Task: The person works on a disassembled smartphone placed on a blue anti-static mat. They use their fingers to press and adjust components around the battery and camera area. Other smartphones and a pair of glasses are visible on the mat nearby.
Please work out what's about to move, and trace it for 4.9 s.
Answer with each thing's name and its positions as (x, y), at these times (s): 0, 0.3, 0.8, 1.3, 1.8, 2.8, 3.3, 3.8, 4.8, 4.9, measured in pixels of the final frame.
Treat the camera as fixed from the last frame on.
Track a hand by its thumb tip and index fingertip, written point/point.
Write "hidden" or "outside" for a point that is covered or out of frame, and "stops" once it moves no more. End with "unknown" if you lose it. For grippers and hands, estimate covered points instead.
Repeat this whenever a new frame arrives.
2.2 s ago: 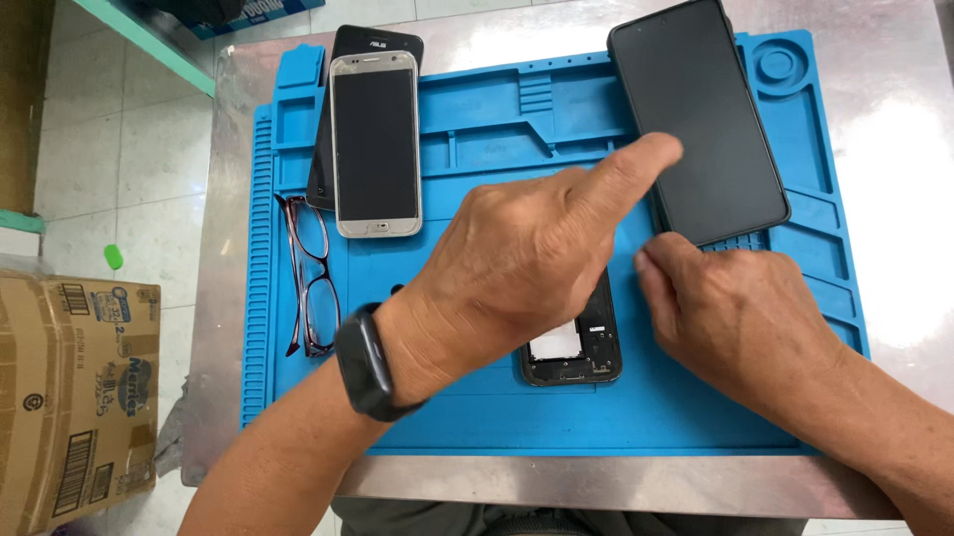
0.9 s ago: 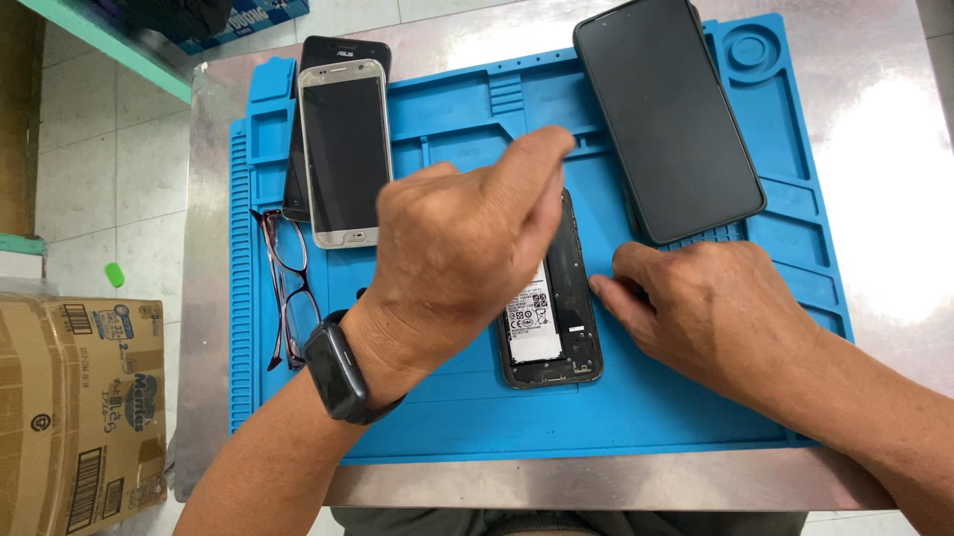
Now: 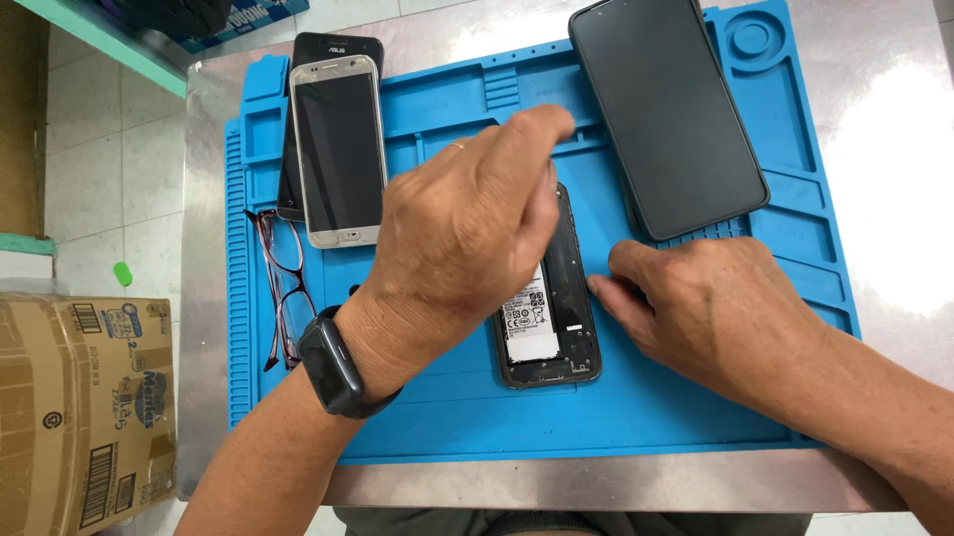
left hand: (523, 154)/(560, 135) (519, 212)/(583, 159) (556, 173)/(561, 148) (587, 207)/(599, 197) (591, 210)/(610, 201) (602, 210)/(599, 205) (574, 240)/(628, 191) (606, 256)/(658, 198) (558, 214)/(605, 192) (565, 245)/(622, 191)

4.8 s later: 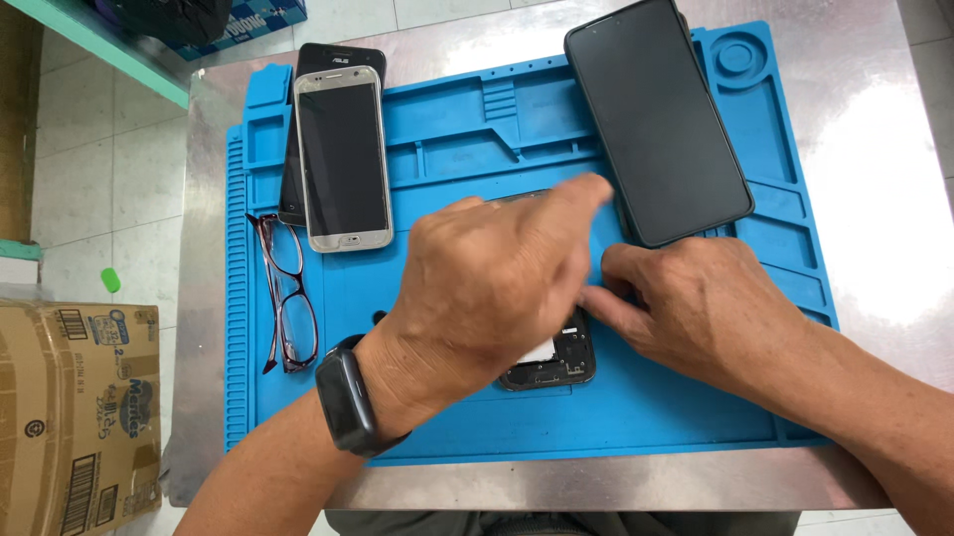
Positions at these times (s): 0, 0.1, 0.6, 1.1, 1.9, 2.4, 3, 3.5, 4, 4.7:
left hand: (553, 219)/(597, 199) (560, 249)/(614, 198) (616, 232)/(619, 172) (628, 259)/(637, 190) (577, 257)/(634, 201) (585, 208)/(614, 171) (586, 274)/(667, 224) (613, 262)/(653, 210) (591, 240)/(651, 214) (565, 252)/(582, 264)
right hand: (591, 291)/(638, 300) (595, 279)/(655, 306) (598, 276)/(651, 308) (600, 279)/(632, 298) (589, 278)/(636, 300) (585, 293)/(633, 300) (593, 287)/(623, 287) (611, 284)/(632, 292) (593, 283)/(650, 303) (591, 282)/(634, 299)

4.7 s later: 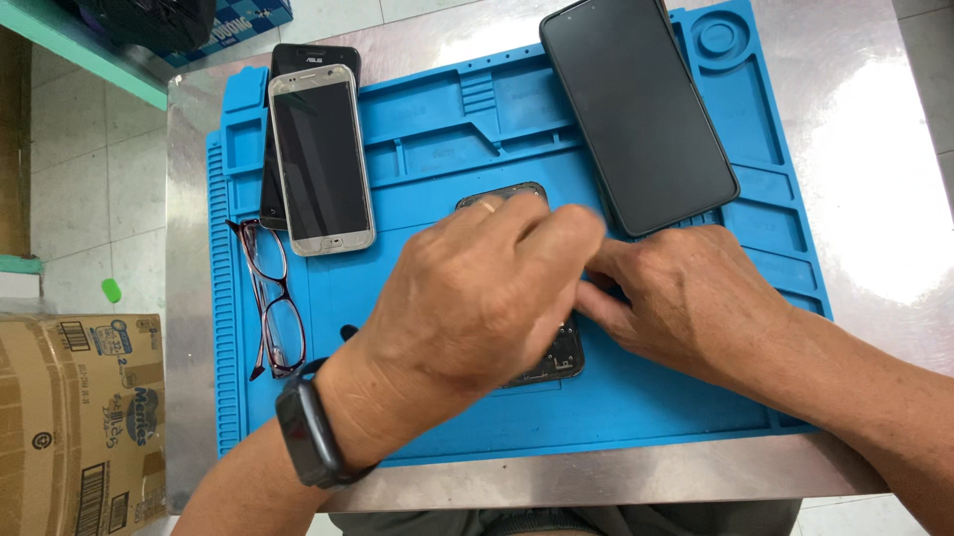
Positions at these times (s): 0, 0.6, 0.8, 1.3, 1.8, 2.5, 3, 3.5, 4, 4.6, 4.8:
left hand: (544, 244)/(559, 256) (559, 215)/(611, 169) (546, 272)/(634, 201) (592, 228)/(589, 164) (597, 238)/(553, 157) (549, 251)/(568, 218) (546, 240)/(576, 176) (505, 275)/(552, 209) (526, 301)/(569, 252) (578, 256)/(503, 275) (548, 307)/(596, 252)
right hand: (579, 274)/(623, 289) (577, 272)/(633, 296) (579, 271)/(614, 287) (574, 276)/(616, 291) (574, 278)/(606, 282) (578, 274)/(628, 297) (572, 286)/(619, 289) (570, 288)/(618, 288) (574, 288)/(601, 279) (583, 270)/(627, 294) (614, 262)/(640, 282)

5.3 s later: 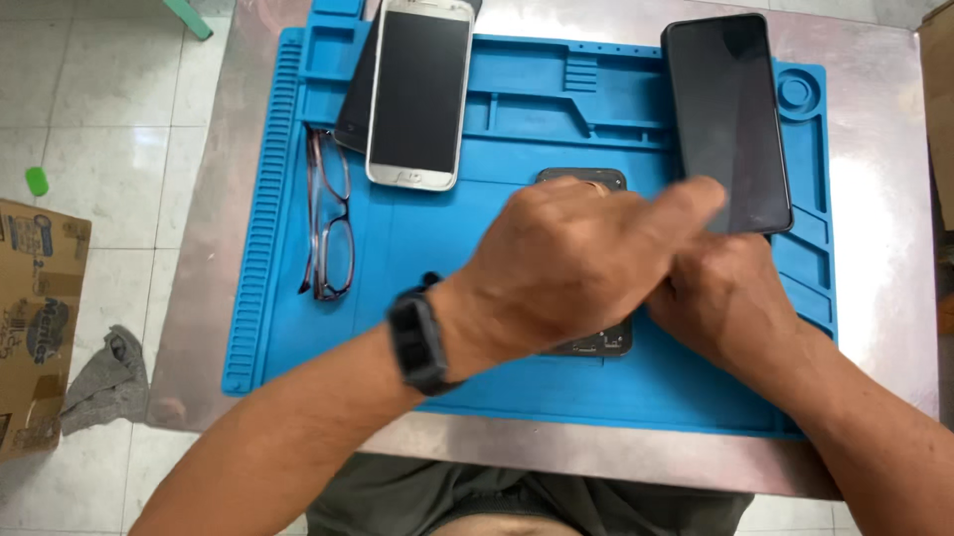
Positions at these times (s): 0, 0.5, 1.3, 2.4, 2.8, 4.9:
left hand: (641, 209)/(705, 199) (636, 248)/(685, 232) (660, 227)/(686, 228) (641, 247)/(703, 203) (706, 245)/(700, 205) (639, 250)/(716, 218)
right hand: (667, 254)/(678, 285) (636, 275)/(664, 268) (629, 286)/(650, 267) (634, 302)/(629, 251) (635, 297)/(648, 273) outside/(737, 490)

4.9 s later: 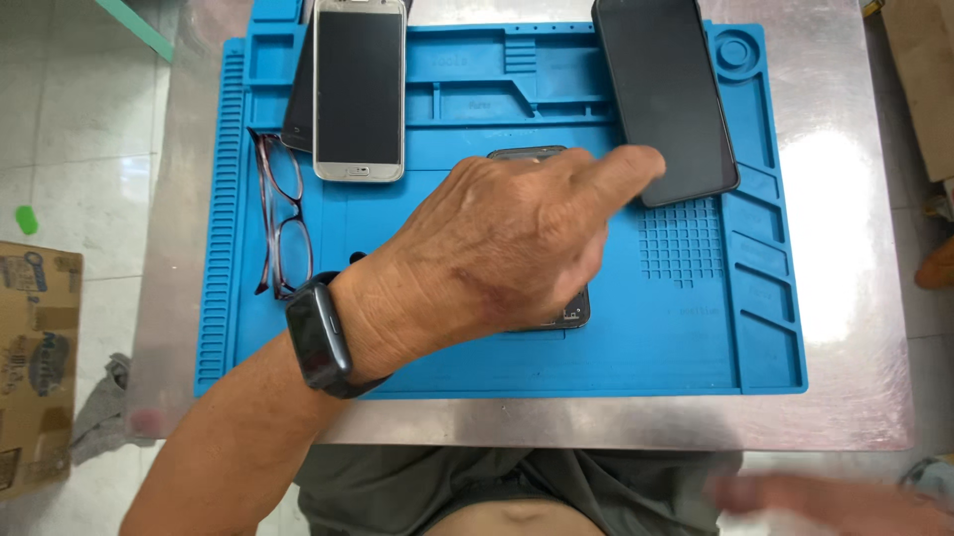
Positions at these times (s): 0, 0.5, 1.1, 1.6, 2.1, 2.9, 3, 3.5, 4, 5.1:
black precision screwdriver: hidden hidden hidden hidden hidden (465, 298) (462, 298) (486, 308) hidden hidden
left hand: (576, 211)/(638, 169) (556, 197)/(604, 193) (609, 225)/(669, 146) (576, 190)/(628, 162) (600, 194)/(634, 139) (455, 274)/(456, 233) (455, 277)/(459, 238) (497, 306)/(519, 287) (580, 316)/(604, 284) (502, 288)/(557, 264)
right hand: (768, 495)/(716, 447) (613, 223)/(619, 233) (619, 238)/(621, 243) (608, 239)/(606, 236) (593, 231)/(585, 202) (578, 233)/(566, 180) stops

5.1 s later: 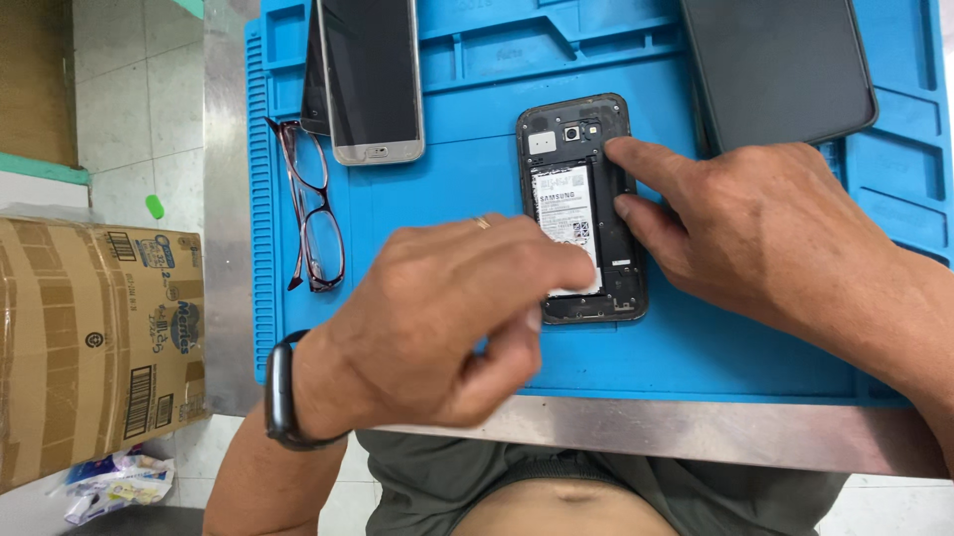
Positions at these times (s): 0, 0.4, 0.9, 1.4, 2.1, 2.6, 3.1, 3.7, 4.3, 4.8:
left hand: (517, 296)/(582, 268) (528, 296)/(596, 277) (564, 271)/(587, 252) (589, 308)/(555, 241) (603, 304)/(604, 255) (588, 321)/(597, 262) (573, 284)/(624, 269) (561, 358)/(638, 343) (596, 321)/(601, 240) (574, 295)/(566, 249)

